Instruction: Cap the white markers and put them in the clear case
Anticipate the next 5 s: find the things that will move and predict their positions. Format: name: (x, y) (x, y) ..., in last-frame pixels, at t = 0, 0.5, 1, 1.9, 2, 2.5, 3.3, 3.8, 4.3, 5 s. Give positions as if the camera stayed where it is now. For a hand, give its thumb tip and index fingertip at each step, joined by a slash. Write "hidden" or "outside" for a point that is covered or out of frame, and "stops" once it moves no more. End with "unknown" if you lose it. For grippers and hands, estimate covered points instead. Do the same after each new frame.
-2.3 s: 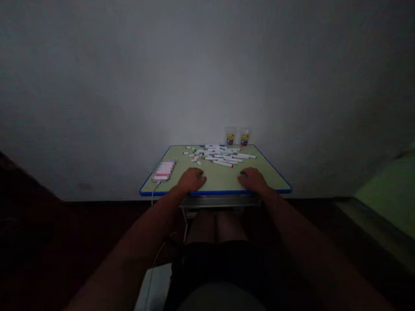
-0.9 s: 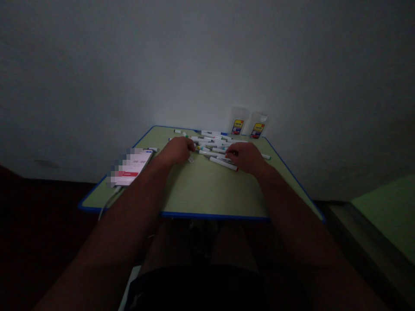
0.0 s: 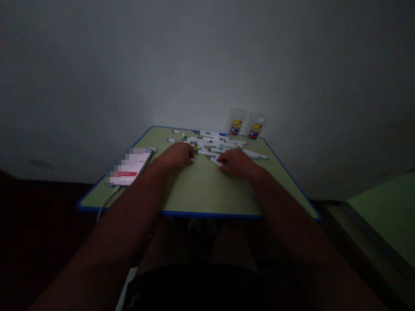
white marker with red end: (219, 163) (218, 164) (217, 165) (227, 149) (229, 147) (230, 147) (229, 147) (228, 149) stops
white marker cap with red tip: (192, 160) (196, 140) (193, 141) (197, 143) (198, 143) (201, 144) (202, 145) (205, 149) stops
left hand: (190, 161)/(192, 160) (196, 144)/(196, 141) (194, 142)/(196, 137) (198, 142)/(198, 139) (198, 143)/(198, 139) (199, 143)/(200, 141) (200, 145)/(201, 141) (204, 149)/(205, 145) stops
right hand: (223, 168)/(219, 164) (222, 169)/(219, 164) (223, 168)/(215, 162) (225, 150)/(225, 146) (226, 149)/(226, 145) (225, 146)/(226, 144) (225, 144)/(227, 143) (223, 147)/(224, 147) (219, 149)/(222, 150) (222, 146)/(224, 148)

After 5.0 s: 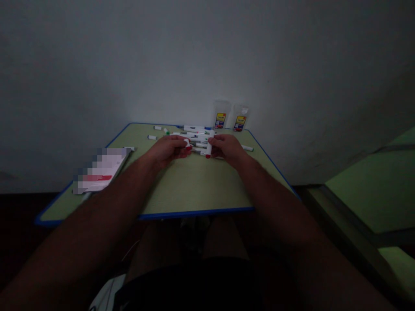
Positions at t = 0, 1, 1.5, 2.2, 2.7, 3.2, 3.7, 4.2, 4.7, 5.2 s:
white marker with red end: (210, 144) (211, 141) (211, 142) (211, 140) (209, 140) (209, 139) (210, 134) (211, 132) (209, 137) (206, 138)
white marker cap with red tip: (187, 144) (186, 142) (185, 143) (182, 141) (181, 141) (181, 141) (180, 140) (180, 139) stops
left hand: (188, 144)/(189, 141) (186, 144)/(187, 140) (185, 143)/(184, 140) (182, 142)/(181, 138) (183, 144)/(182, 138) (182, 144)/(181, 138) (181, 144)/(181, 138) (180, 140)/(180, 135) stops
right hand: (206, 140)/(208, 142) (209, 144)/(206, 142) (207, 143)/(205, 143) (208, 146)/(208, 142) (207, 143)/(207, 141) (209, 145)/(209, 142) (211, 140)/(213, 137) (215, 135)/(215, 133) (212, 138)/(209, 134) (212, 138)/(209, 136)

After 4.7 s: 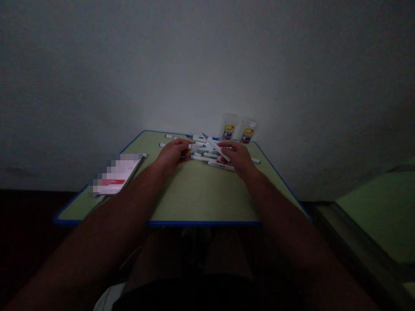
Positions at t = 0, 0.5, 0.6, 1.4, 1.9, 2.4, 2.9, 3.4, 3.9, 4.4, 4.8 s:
white marker cap with red tip: (191, 146) (190, 147) (189, 147) (190, 147) (192, 148) (195, 150) (197, 151) (203, 139) (202, 143) stops
left hand: (191, 146)/(191, 145) (190, 148)/(190, 145) (189, 148)/(190, 145) (190, 148)/(189, 145) (192, 149)/(193, 146) (194, 151)/(195, 147) (196, 152)/(196, 148) (203, 141)/(204, 139) (204, 145)/(204, 141) stops
right hand: (220, 149)/(218, 145) (220, 149)/(218, 147) (221, 148)/(218, 147) (218, 152)/(216, 152) (217, 153)/(215, 152) (216, 154)/(215, 153) (217, 154)/(215, 153) (224, 141)/(223, 140) (224, 147)/(227, 140) (227, 143)/(231, 138) (228, 142)/(231, 139)

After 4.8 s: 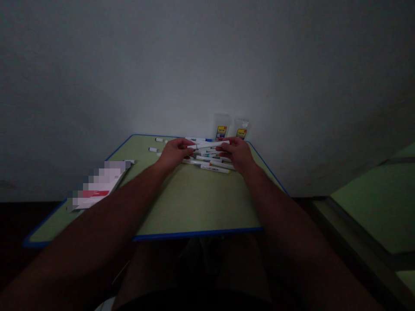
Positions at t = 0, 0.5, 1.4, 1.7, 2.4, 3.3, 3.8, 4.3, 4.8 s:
left hand: (195, 150)/(194, 146) (194, 153)/(194, 148) (190, 151)/(192, 148) (194, 149)/(193, 145) (201, 150)/(198, 147) (191, 152)/(193, 147) (190, 152)/(193, 147) (191, 149)/(193, 146) (190, 142)/(193, 146)

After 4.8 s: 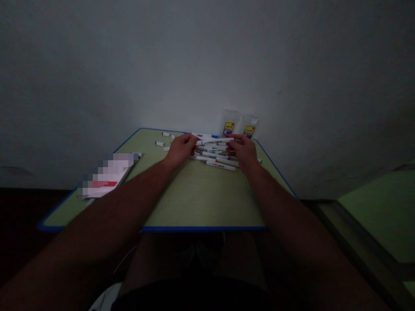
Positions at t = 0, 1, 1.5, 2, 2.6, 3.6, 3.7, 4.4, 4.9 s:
left hand: (197, 138)/(200, 141) (197, 143)/(198, 141) (199, 144)/(198, 144) (199, 144)/(198, 143) (199, 143)/(198, 143) (200, 144)/(198, 140) (199, 144)/(197, 139) (201, 147)/(199, 144) (202, 152)/(203, 150)

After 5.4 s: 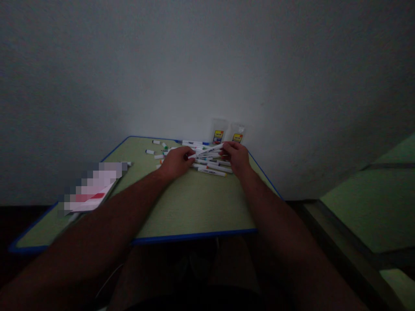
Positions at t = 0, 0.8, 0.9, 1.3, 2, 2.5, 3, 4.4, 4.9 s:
white marker with red end: (207, 151) (209, 151) (208, 150) (220, 142) (247, 118) (249, 116) (242, 124) (235, 133) (234, 135)
white marker cap with red tip: (192, 156) (194, 156) (194, 156) (208, 148) (235, 124) (239, 123) hidden hidden hidden
right hand: (222, 143)/(223, 144) (224, 143)/(225, 143) (224, 142)/(225, 143) (237, 133)/(238, 132) (265, 112)/(268, 110) (264, 105)/(266, 104) (248, 116)/(248, 115) (238, 124)/(239, 120) (236, 119)/(237, 115)

